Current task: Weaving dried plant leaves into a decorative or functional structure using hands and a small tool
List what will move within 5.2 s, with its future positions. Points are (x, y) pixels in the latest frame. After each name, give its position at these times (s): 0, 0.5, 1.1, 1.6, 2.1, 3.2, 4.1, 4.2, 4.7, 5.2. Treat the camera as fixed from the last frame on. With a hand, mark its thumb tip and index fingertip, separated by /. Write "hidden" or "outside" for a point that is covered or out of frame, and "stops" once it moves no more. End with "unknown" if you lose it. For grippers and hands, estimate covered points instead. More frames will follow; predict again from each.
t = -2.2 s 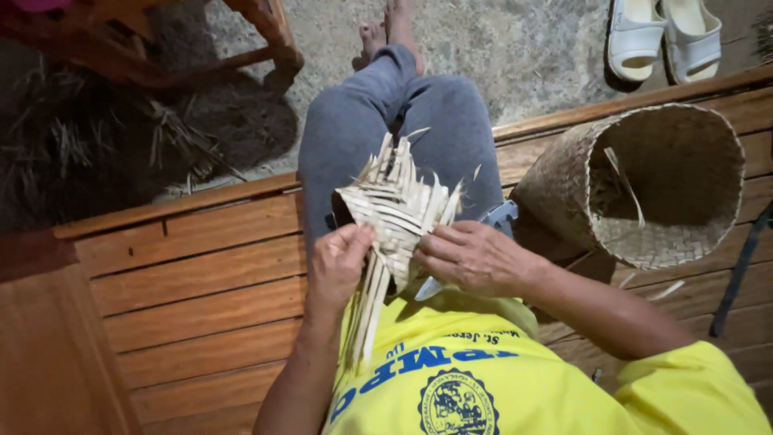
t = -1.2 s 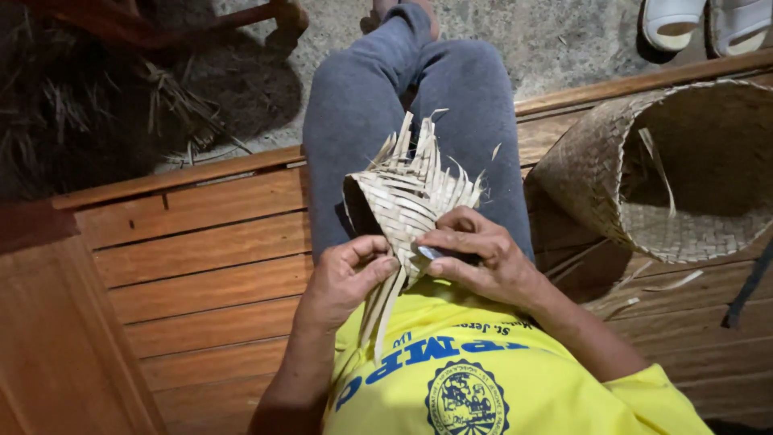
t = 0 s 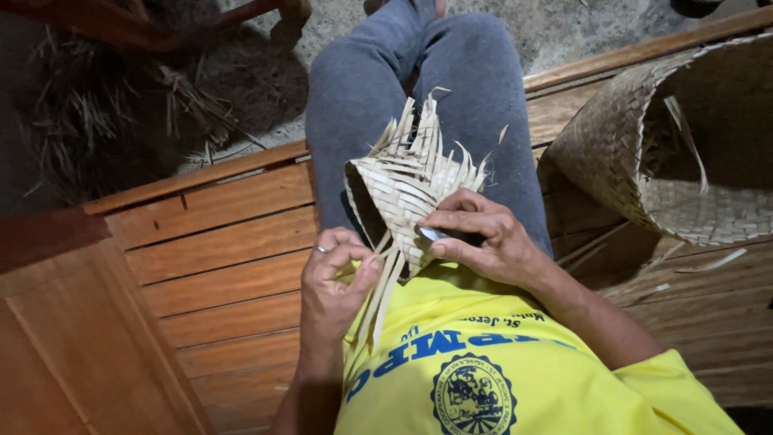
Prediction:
small knife with dark handle: (461, 239) (461, 240) (460, 238) (460, 236) (457, 236) (465, 229) (546, 279) (546, 288) (482, 246) (494, 246)
left hand: (377, 260)/(374, 264) (378, 258)/(372, 265) (382, 245)/(380, 247) (378, 244)/(376, 246) (388, 240)/(382, 242) (410, 222)/(397, 239) (422, 263)/(402, 245) (433, 290)/(415, 254) (375, 229)/(386, 240) (384, 232)/(387, 229)
right hand: (433, 249)/(423, 223) (432, 250)/(422, 224) (431, 249)/(421, 223) (430, 247)/(420, 223) (427, 248)/(416, 223) (419, 261)/(404, 242) (518, 317)/(481, 275) (527, 322)/(478, 276) (436, 258)/(429, 226) (429, 250)/(427, 233)

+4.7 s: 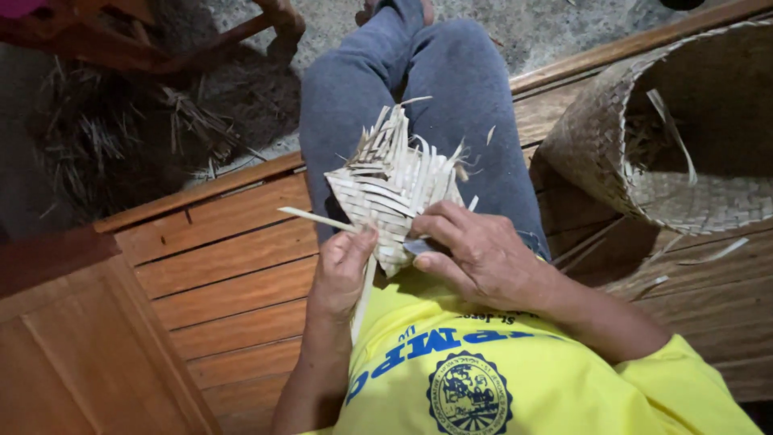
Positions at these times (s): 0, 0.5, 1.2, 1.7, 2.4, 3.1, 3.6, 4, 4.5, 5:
small knife with dark handle: (465, 245) (480, 245) (461, 242) (461, 239) stops
left hand: (367, 235)/(378, 245) (374, 238)/(377, 234) (390, 241)/(385, 226) (395, 252)/(402, 240) (385, 248)/(378, 252) (385, 242)/(375, 247) (394, 240)/(386, 245) (402, 240)/(392, 244) (403, 237)/(398, 237) (399, 252)/(347, 227)
right hand: (420, 259)/(413, 229) (417, 253)/(414, 235) (415, 254)/(424, 235) (415, 256)/(424, 236) (414, 252)/(426, 234) (415, 251)/(425, 233) (419, 249)/(423, 232) (423, 251)/(420, 229) (426, 241)/(426, 219) (420, 244)/(424, 227)

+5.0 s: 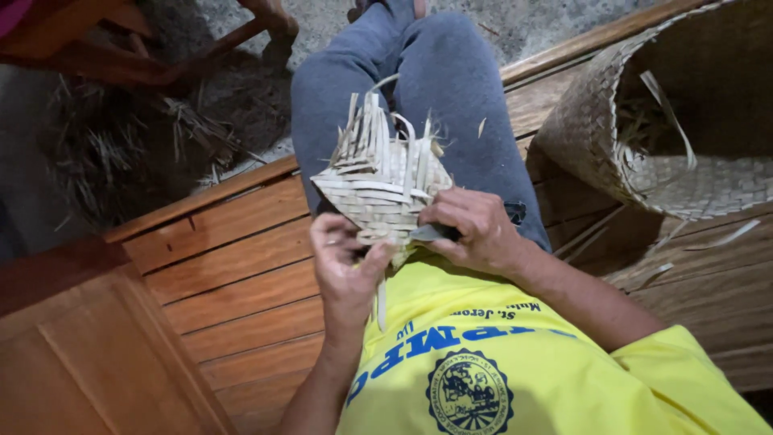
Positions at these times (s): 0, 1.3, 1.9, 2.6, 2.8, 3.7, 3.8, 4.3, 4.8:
small knife with dark handle: (461, 227) (507, 237) (443, 233) (442, 232) (440, 232) (442, 231) (442, 230) stops
left hand: (393, 247)/(342, 223) (387, 240)/(339, 189) (369, 245)/(364, 217) (373, 260)/(373, 264) (367, 250)/(363, 255) (364, 247)/(362, 251) (367, 241)/(365, 246) (362, 233)/(358, 230) (349, 232)/(344, 231)
right hand: (415, 238)/(420, 220) (453, 267)/(451, 250) (409, 242)/(407, 222) (406, 235)/(402, 221) (403, 235)/(401, 221) (400, 237)/(396, 221) stops

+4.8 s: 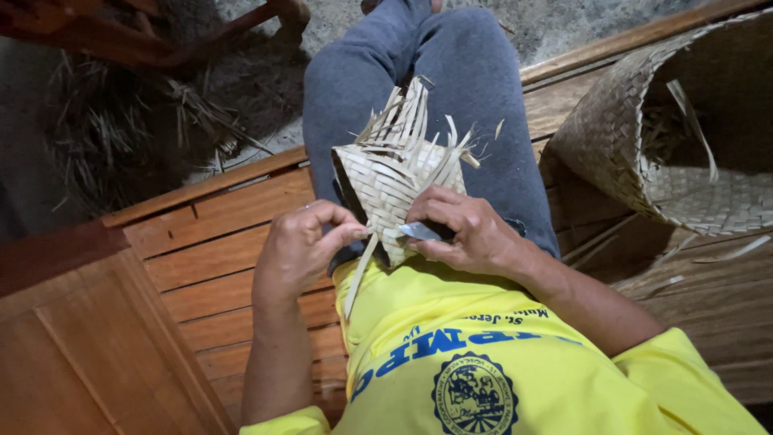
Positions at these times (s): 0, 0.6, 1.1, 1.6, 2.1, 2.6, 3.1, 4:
small knife with dark handle: (454, 230) (452, 227) (452, 229) (455, 224) (468, 233) (502, 238) (545, 254) (466, 253)
left hand: (363, 233)/(357, 231) (368, 229)/(370, 235) (362, 230)/(361, 231) (387, 223)/(376, 235) (410, 223)/(396, 232) (391, 226)/(382, 235) (367, 217)/(363, 228) (382, 233)/(367, 206)
right hand: (409, 242)/(407, 223) (410, 238)/(409, 217) (410, 242)/(407, 221) (414, 241)/(413, 216) (429, 261)/(400, 234) (454, 271)/(439, 247) (514, 255)/(496, 238) (425, 256)/(428, 250)

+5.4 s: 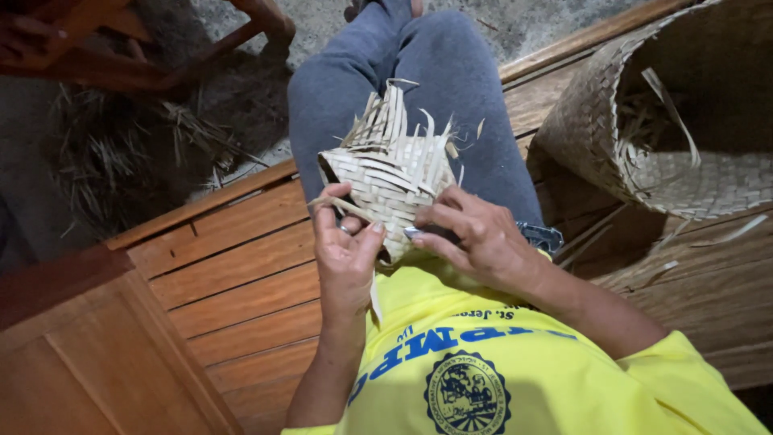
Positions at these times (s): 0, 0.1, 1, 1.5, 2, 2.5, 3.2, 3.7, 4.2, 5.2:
small knife with dark handle: (481, 236) (480, 234) (469, 237) (487, 234) (467, 231) (465, 228) (465, 226) (465, 224) (464, 224) (476, 218)
left hand: (383, 223)/(342, 185) (384, 223)/(341, 184) (392, 229)/(349, 193) (392, 229)/(347, 190) (395, 223)/(356, 189) (398, 235)/(409, 232) (391, 231)/(383, 238) (382, 234)/(369, 237) (387, 232)/(378, 235) (405, 224)/(395, 223)

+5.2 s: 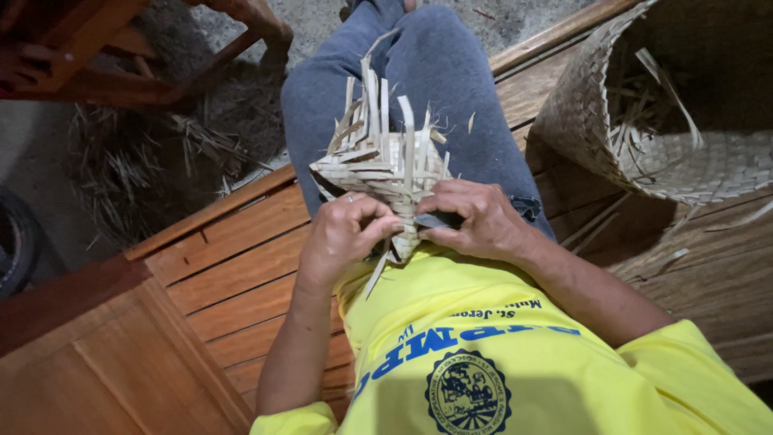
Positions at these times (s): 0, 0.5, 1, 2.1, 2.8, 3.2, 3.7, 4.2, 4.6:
small unfinished woven leaf basket: (382, 169) (377, 174) (378, 177) (374, 179) (376, 177) (372, 181) (373, 178) (388, 180) (380, 181)
small knife with dark handle: (471, 215) (466, 216) (465, 212) (452, 218) (478, 222) (463, 219) (474, 223) (496, 234) (459, 231)
left hand: (398, 224)/(389, 224) (400, 242)/(349, 197) (395, 238)/(351, 180) (390, 220)/(367, 186) (379, 230)/(338, 191) (392, 232)/(355, 185) (378, 224)/(341, 192) (395, 235)/(382, 207) (370, 232)/(376, 220)
right hand: (422, 232)/(418, 211) (428, 241)/(411, 206) (412, 237)/(404, 220) (405, 232)/(398, 219) (435, 233)/(431, 223) (410, 238)/(391, 221) (417, 231)/(415, 220) (448, 264)/(446, 209) (408, 238)/(407, 224)

